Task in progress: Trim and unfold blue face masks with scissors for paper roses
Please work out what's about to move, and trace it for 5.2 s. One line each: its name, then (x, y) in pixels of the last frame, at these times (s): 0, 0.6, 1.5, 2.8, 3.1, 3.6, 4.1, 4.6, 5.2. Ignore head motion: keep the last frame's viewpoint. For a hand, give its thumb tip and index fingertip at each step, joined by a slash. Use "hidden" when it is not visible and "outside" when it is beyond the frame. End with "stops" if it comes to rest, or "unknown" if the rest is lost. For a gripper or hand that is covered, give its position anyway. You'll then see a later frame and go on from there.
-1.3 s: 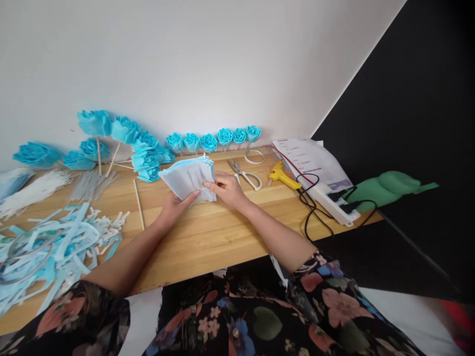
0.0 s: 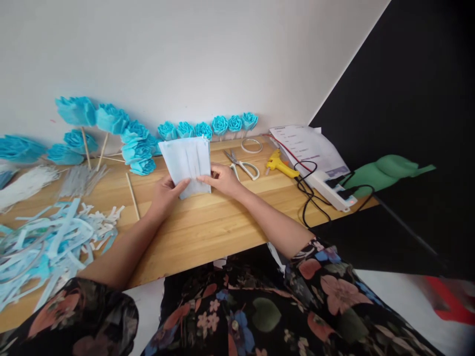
stack of light blue face masks: (187, 164) (188, 169) (183, 171) (191, 170) (193, 171) (199, 166) (195, 165) (193, 164) (194, 167)
left hand: (191, 179)/(189, 176) (192, 181)/(191, 175) (191, 180)/(189, 175) (191, 179)/(190, 175) (191, 180)/(191, 178) (185, 174)/(182, 162) (196, 182)/(193, 177) (196, 181)/(191, 175) (191, 178)/(190, 179)
right hand: (197, 178)/(205, 181) (197, 179)/(207, 183) (198, 178)/(205, 181) (201, 173)/(209, 179) (201, 175)/(204, 176) (203, 174)/(216, 179) (200, 178)/(212, 182) (199, 180)/(212, 186) (198, 180)/(213, 186)

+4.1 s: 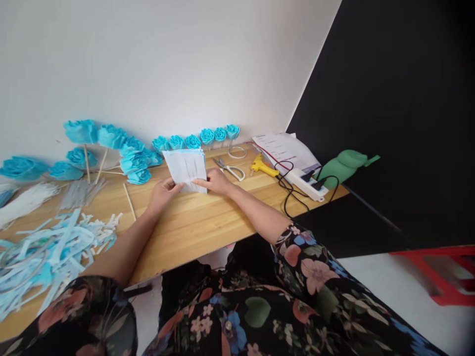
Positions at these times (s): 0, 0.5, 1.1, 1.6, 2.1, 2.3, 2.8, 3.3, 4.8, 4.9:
stack of light blue face masks: (186, 170) (184, 169) (186, 172) (183, 174) (186, 176) (185, 176) (185, 175) (185, 184) (180, 171) (179, 172)
left hand: (188, 184)/(186, 181) (187, 183)/(184, 180) (183, 181)/(183, 183) (178, 181)/(179, 183) (180, 184)/(180, 187) (182, 186)/(182, 189) (185, 185)/(185, 186) (192, 189)/(190, 185) (187, 183)/(183, 186) (187, 183)/(184, 186)
right hand: (192, 181)/(203, 185) (190, 182)/(203, 188) (190, 182)/(204, 188) (193, 176)/(207, 184) (192, 183)/(202, 186) (193, 179)/(204, 186) (191, 182)/(199, 183) (188, 190)/(194, 185) (189, 181)/(189, 175) (189, 181)/(189, 173)

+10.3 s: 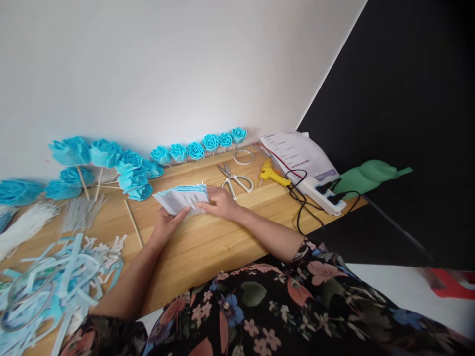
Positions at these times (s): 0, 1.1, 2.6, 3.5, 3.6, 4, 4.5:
stack of light blue face masks: (183, 200) (193, 202) (194, 191) (186, 200) (185, 199) (182, 195) (179, 203)
left hand: (192, 209)/(189, 205) (187, 209)/(184, 219) (185, 208)/(185, 195) (192, 209)/(193, 203) (190, 208)/(191, 203) (187, 206)/(190, 202) (176, 206)/(167, 214)
right hand: (194, 206)/(198, 206) (199, 205)/(200, 205) (198, 202)/(201, 204) (193, 209)/(203, 208) (193, 210)/(203, 208) (199, 199)/(200, 197) (205, 196)/(203, 160)

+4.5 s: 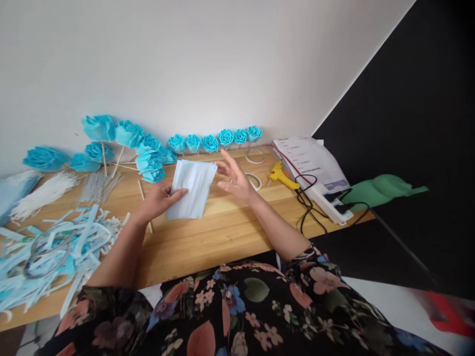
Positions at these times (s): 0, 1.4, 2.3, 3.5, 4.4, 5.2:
stack of light blue face masks: (191, 189) (196, 183) (196, 183) (213, 171) (195, 181) (194, 182)
left hand: (188, 191)/(178, 197) (180, 183)/(176, 182) (180, 184)/(175, 184) (198, 192)/(195, 192) (197, 192)/(196, 188) (198, 191)/(196, 187)
right hand: (217, 186)/(219, 151) (217, 179)/(216, 176) (215, 180)/(217, 177) (213, 182)/(212, 180) (214, 182)/(206, 173) (214, 184)/(207, 183)

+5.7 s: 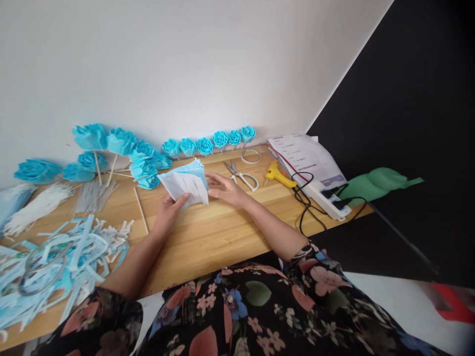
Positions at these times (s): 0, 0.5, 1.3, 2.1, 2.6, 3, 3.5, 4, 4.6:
stack of light blue face masks: (186, 184) (187, 186) (192, 187) (192, 188) (193, 193) (193, 197) (196, 199) (194, 189) (199, 182)
left hand: (190, 194)/(189, 192) (194, 197)/(193, 194) (172, 188)/(169, 174) (181, 192)/(177, 189) (183, 193)/(179, 194) (188, 196)/(186, 195) (192, 200)/(190, 203) (186, 194)/(183, 199) (190, 197)/(187, 205)
right hand: (206, 193)/(199, 175) (204, 191)/(204, 192) (209, 186)/(207, 184) (210, 186)/(209, 177) (208, 189)/(204, 178) (204, 195)/(197, 192) (203, 193)/(202, 193) (208, 186)/(205, 171) (206, 190)/(203, 184)

